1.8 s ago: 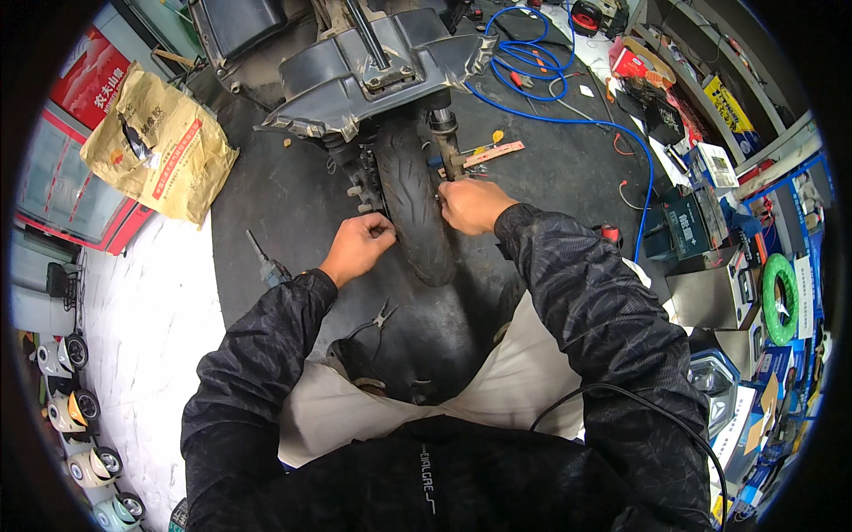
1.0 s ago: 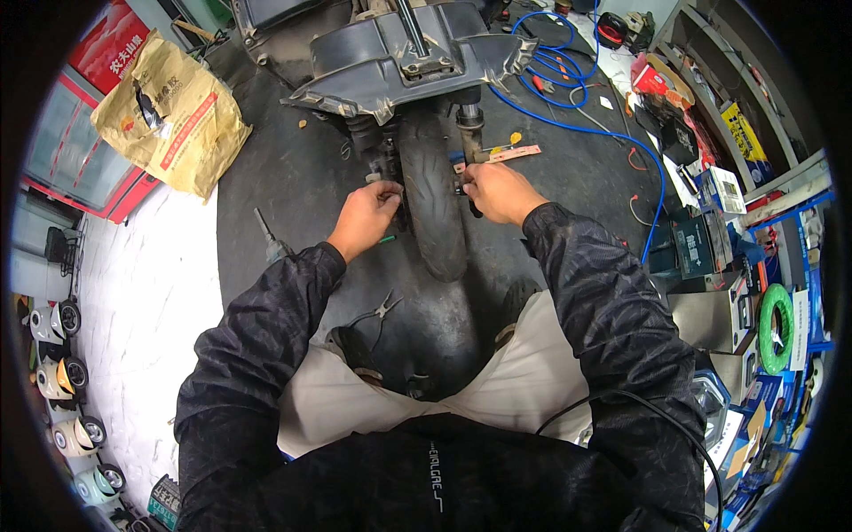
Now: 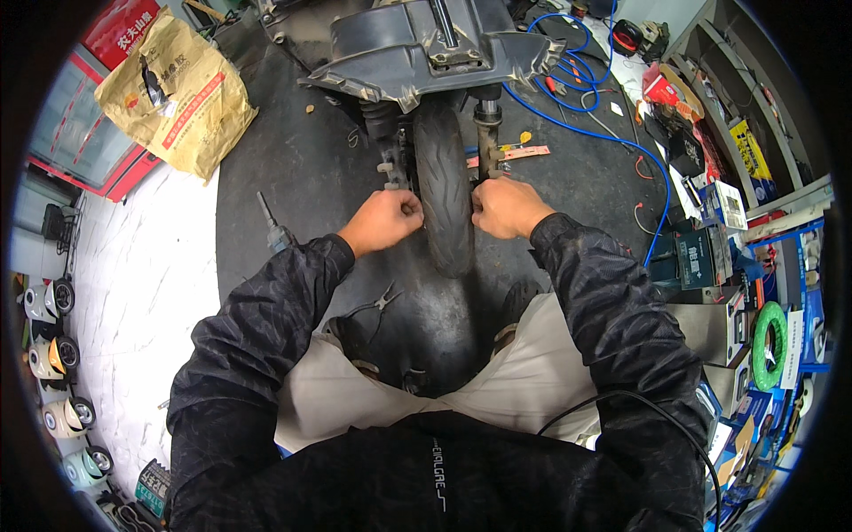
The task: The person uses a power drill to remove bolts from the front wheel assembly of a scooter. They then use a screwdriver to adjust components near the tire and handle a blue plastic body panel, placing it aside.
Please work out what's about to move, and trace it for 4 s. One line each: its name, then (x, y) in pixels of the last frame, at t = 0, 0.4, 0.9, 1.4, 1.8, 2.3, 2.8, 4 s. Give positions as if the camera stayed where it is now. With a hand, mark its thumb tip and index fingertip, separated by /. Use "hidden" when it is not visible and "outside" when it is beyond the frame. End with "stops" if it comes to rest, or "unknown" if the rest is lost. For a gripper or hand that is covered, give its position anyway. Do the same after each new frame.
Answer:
left hand: (419, 217)/(414, 213) (419, 214)/(415, 209) (412, 213)/(406, 210) (417, 198)/(408, 197) (421, 210)/(415, 206) (420, 222)/(416, 219) (422, 207)/(417, 205) (406, 247)/(396, 237)
right hand: (484, 214)/(491, 209) (490, 194)/(495, 190) (492, 200)/(493, 197) (490, 198)/(494, 192) (484, 205)/(485, 198) (482, 222)/(487, 218) (498, 202)/(501, 198) (487, 219)/(484, 214)

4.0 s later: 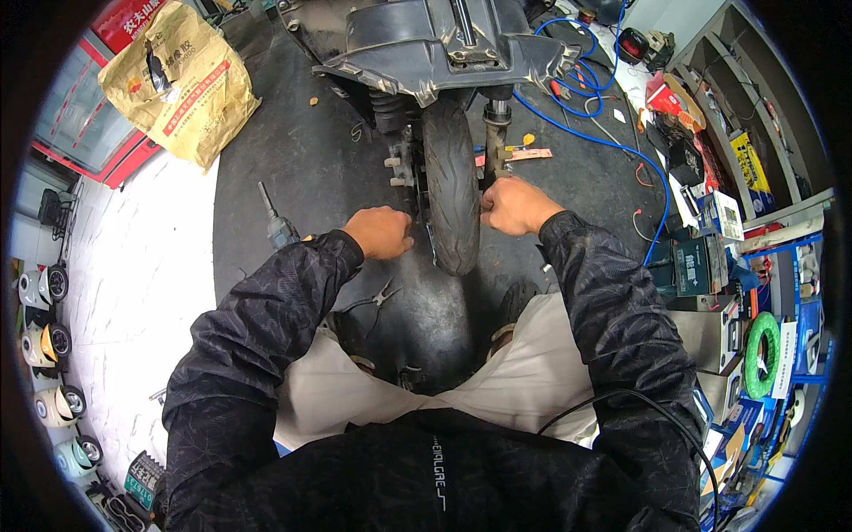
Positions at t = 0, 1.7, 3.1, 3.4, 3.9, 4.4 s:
scooter front wheel with black tire: (453, 186) (451, 188) (446, 185) (418, 170) hidden hidden
left hand: (408, 243)/(398, 233) (420, 189)/(419, 167) (419, 191)/(416, 184) (385, 172)/(384, 153) (463, 185)/(446, 172) unknown
right hand: (491, 218)/(487, 213) (486, 184)/(488, 182) (478, 204)/(482, 202) (461, 215)/(466, 210) (571, 202)/(574, 209) (572, 246)/(569, 235)

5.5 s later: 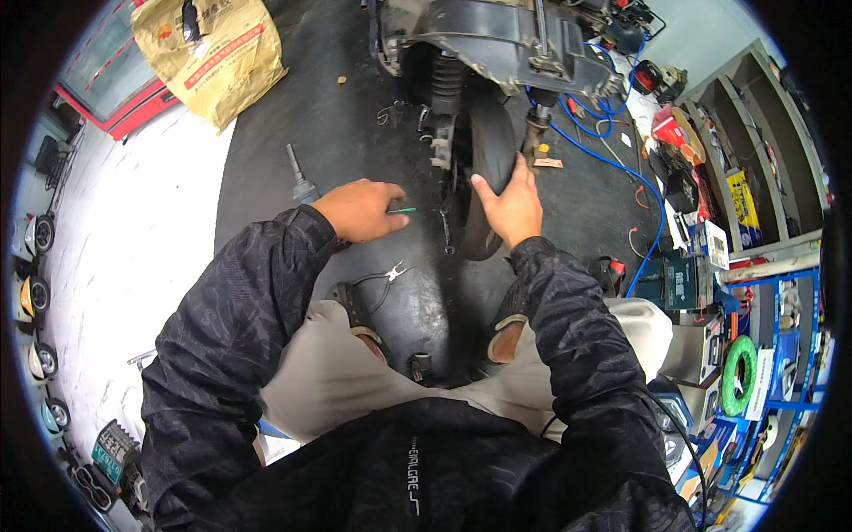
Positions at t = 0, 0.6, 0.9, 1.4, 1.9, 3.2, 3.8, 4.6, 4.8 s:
green-handled screwdriver: (397, 211) (397, 211) (397, 211) (397, 211) (397, 211) (397, 211) (423, 226) (475, 254) (485, 248)
left hand: (402, 223)/(396, 202) (411, 223)/(408, 201) (416, 221)/(415, 198) (416, 221)/(414, 197) (413, 223)/(410, 200) (396, 243)/(391, 223) (389, 256)/(380, 252) (490, 275)/(485, 295) (506, 262)/(509, 282)
right hand: (477, 180)/(524, 156) (471, 177)/(527, 152) (470, 203)/(527, 179) (476, 192)/(528, 172) (474, 136)/(508, 145) (583, 272)/(585, 255) (551, 256)/(555, 242) (489, 280)/(494, 265) (498, 276)/(501, 255)

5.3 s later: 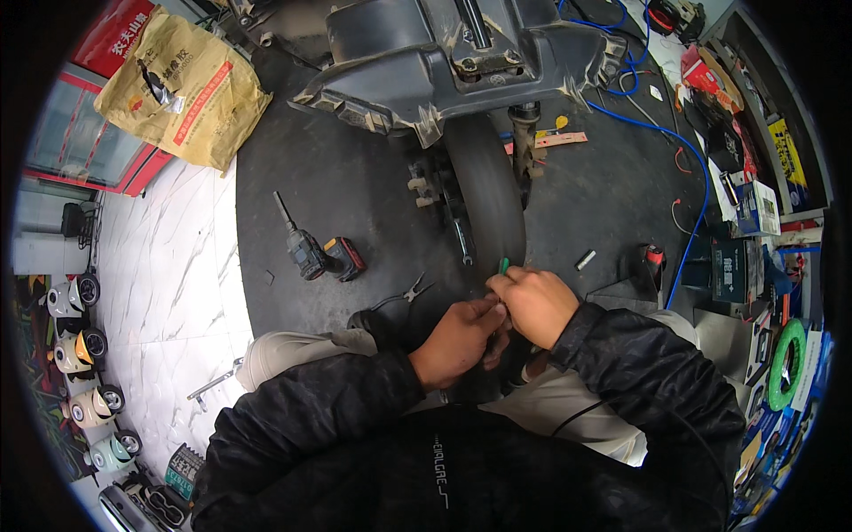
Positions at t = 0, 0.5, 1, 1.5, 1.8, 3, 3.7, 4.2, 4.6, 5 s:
green-handled screwdriver: (503, 275) (506, 243) (498, 284) (508, 240) (500, 227) hidden (528, 236) (517, 224) (516, 266) (522, 239)
left hand: (505, 303)/(509, 327) (504, 284)/(508, 308) (502, 296)/(507, 320) (502, 278)/(509, 302) (490, 266)/(501, 288) (498, 270)/(495, 217) (499, 289)/(504, 243) (496, 277)/(497, 225) (496, 292)/(503, 245) (488, 253)/(515, 194)
right hand: (502, 304)/(503, 293) (498, 277)/(501, 265) (504, 305)/(497, 289) (500, 277)/(498, 258) (495, 264)/(490, 248) (541, 205)/(557, 234) (530, 244)/(539, 251) (518, 234)/(525, 245) (513, 278)/(523, 299) (519, 250)/(527, 260)

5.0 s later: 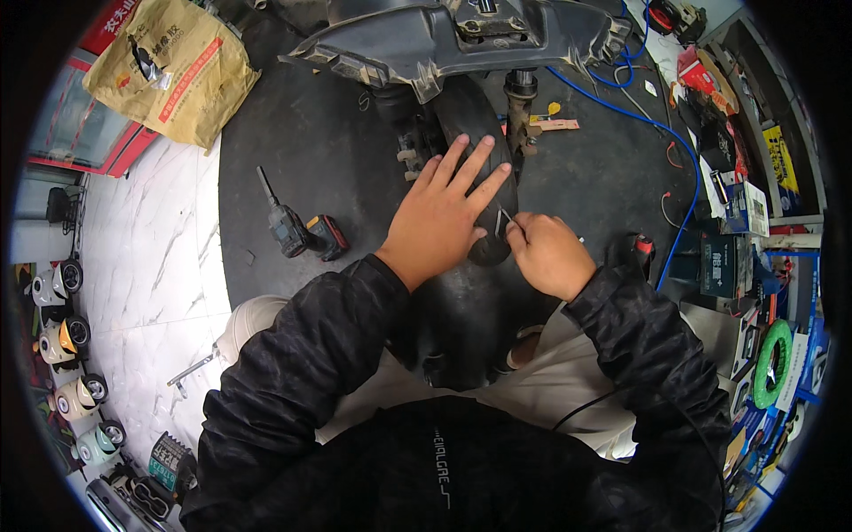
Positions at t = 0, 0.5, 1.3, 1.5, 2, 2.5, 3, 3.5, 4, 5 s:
green-handled screwdriver: (511, 221) (503, 235) (520, 214) (518, 211) (511, 231) (523, 205) (521, 208) stops
left hand: (478, 230)/(509, 169) (478, 220)/(507, 155) (477, 207)/(501, 141) stops
right hand: (511, 228)/(518, 240) (503, 236)/(509, 249) (519, 225)/(522, 238) (519, 215)/(523, 229) (514, 232)/(523, 242) (523, 212)/(535, 225) (524, 217)/(534, 225) (526, 222)/(538, 234) (526, 217)/(537, 226) (530, 224)/(540, 232)

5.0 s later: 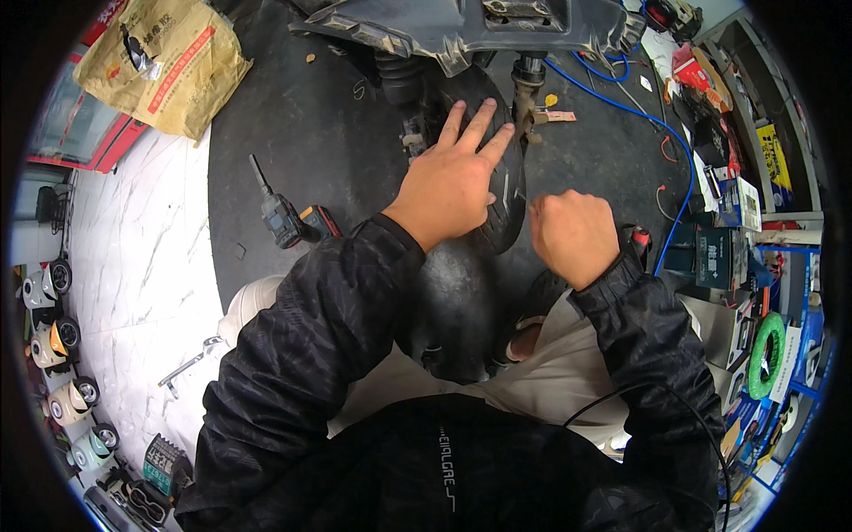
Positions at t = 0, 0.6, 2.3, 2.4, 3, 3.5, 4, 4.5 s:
green-handled screwdriver: (528, 202) (526, 196) (528, 194) (525, 203) (525, 199) (523, 202) (520, 185) (517, 178)
right hand: (537, 212)/(547, 221) (531, 206)/(540, 212) (534, 207)/(542, 212) (533, 209)/(541, 213) (532, 210)/(541, 215) (531, 214)/(543, 221) (539, 200)/(527, 181) (538, 202)/(522, 181)

